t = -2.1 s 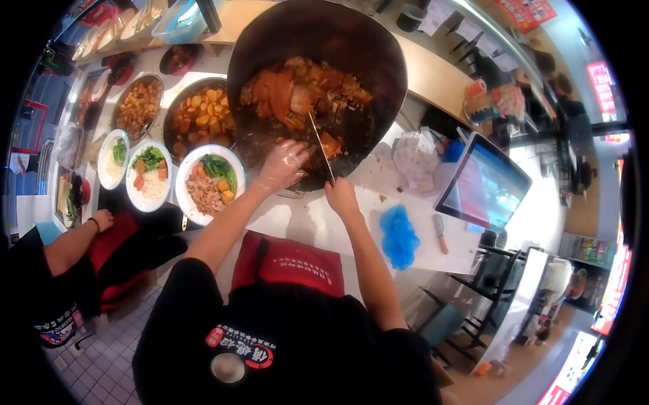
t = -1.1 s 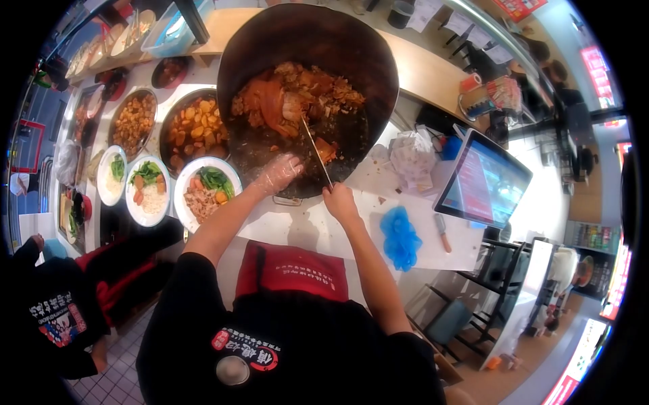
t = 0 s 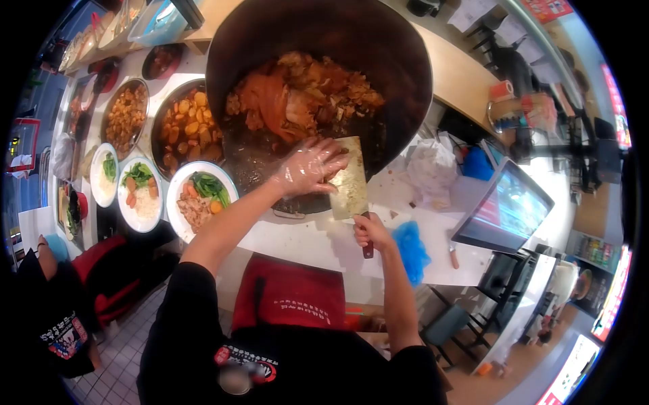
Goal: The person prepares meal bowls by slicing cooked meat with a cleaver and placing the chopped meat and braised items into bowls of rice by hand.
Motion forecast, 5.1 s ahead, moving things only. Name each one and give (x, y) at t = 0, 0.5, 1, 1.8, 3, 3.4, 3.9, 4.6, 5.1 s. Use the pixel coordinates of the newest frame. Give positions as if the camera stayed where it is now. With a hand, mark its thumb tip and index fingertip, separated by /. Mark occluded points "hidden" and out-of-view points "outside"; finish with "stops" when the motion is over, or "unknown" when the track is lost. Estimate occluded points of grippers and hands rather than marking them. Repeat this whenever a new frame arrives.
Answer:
cleaver with dark red handle: (350, 185) (310, 213) (164, 227) (324, 215) (353, 166) stops
portion of sliced braised pork: (336, 164) (306, 181) (162, 201) (139, 191) stops
left hand: (332, 187)/(346, 154) (316, 200)/(333, 189) (155, 203)/(152, 188) (120, 192)/(117, 181) (85, 227)/(84, 220) (91, 216)/(85, 202) (98, 211)/(89, 199) (80, 181)/(78, 171) (70, 186)/(69, 179)
right hand: (354, 215)/(363, 226) (323, 240)/(337, 253) (185, 240)/(195, 244) (338, 241)/(334, 256) (282, 261)/(278, 261) (191, 243)/(197, 249) (169, 226)/(169, 236) (128, 172)/(133, 176) (165, 165)/(167, 162)

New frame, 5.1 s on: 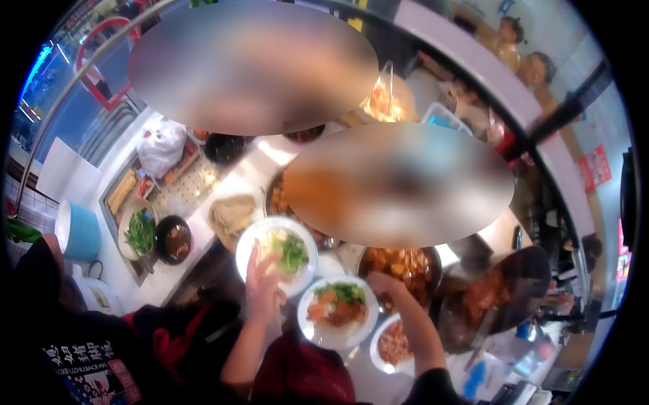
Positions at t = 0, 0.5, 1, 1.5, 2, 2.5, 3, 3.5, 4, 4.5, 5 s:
small steel ladle: (346, 261) (346, 261) (346, 261) (346, 261) (356, 260) (363, 256) (415, 287) (435, 283) (426, 269) (428, 288) (424, 270)
left hand: (277, 277)/(255, 250) (278, 283)/(257, 255) (282, 284)/(261, 259) (285, 288)/(267, 260) (281, 292)/(260, 266) (302, 296)/(276, 265) (308, 294)/(268, 266) (326, 296)/(289, 264) (309, 286)/(307, 285) (319, 289)/(319, 291) (338, 298)/(338, 300)
right hand: (368, 291)/(368, 289) (364, 290)/(368, 292) (367, 292)/(371, 295) (376, 287)/(379, 288) (372, 279)/(376, 277) (378, 275)/(380, 275) (418, 296)/(416, 289) (434, 296)/(434, 296) (417, 279)/(418, 279) (431, 302)/(427, 302) (414, 274)/(412, 279)

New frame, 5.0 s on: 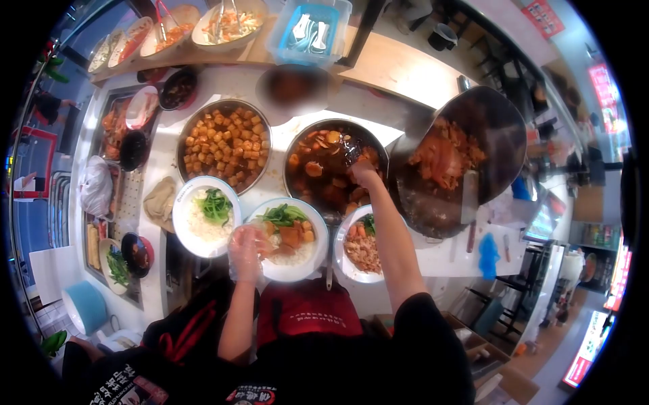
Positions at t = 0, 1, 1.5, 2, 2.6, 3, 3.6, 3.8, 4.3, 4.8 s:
small steel ladle: (353, 158) (329, 174) (338, 192) (440, 209) (472, 216) (476, 204) (426, 209) (360, 225) (331, 247) (339, 276)
braised egg (whole, then a half): hidden (316, 150) (325, 161) (409, 166) (453, 186) (453, 193) (453, 201) stops
left hand: (251, 229)/(254, 231) (231, 232)/(236, 232) (285, 205)/(288, 203) (405, 156)/(426, 153) (444, 183)/(452, 182) (447, 192)/(456, 191) (375, 210)/(389, 202) (289, 229)/(312, 216) (226, 263)/(248, 252) (247, 282)/(272, 269)
right hand: (351, 166)/(352, 173) (342, 190)/(335, 188) (348, 210)/(339, 208) (458, 241)/(444, 239) (471, 240)/(472, 229) (478, 241)/(473, 231) (436, 243)/(432, 231) (367, 263)/(368, 238) (330, 278)/(334, 262) (344, 297)/(351, 284)

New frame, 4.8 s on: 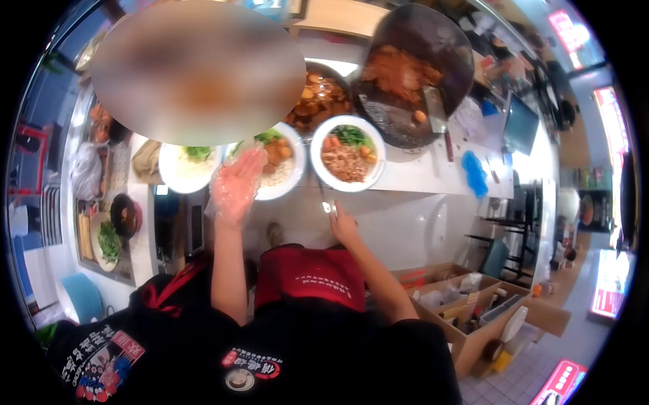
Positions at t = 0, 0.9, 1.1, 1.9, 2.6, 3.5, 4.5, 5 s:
cleaver with dark red handle: (436, 114) (438, 115) (442, 117) (437, 113) (433, 112) (455, 119) (442, 124) (436, 118)
braised egg half: hidden hidden hidden hidden hidden (414, 113) (371, 140) (371, 140)
left hand: (225, 164)/(249, 152) (429, 120)/(431, 116) (429, 115)/(422, 105) (420, 114)/(417, 109) (418, 114)/(416, 110) (429, 115)/(425, 106) (436, 117)/(427, 102) (426, 111)/(423, 111)
right hand: (333, 216)/(337, 202) (448, 137)/(451, 146) (455, 134)/(453, 145) (445, 137)/(447, 145) (441, 134)/(444, 142) (464, 135)/(469, 142) (452, 139)/(454, 147) (446, 130)/(449, 140)

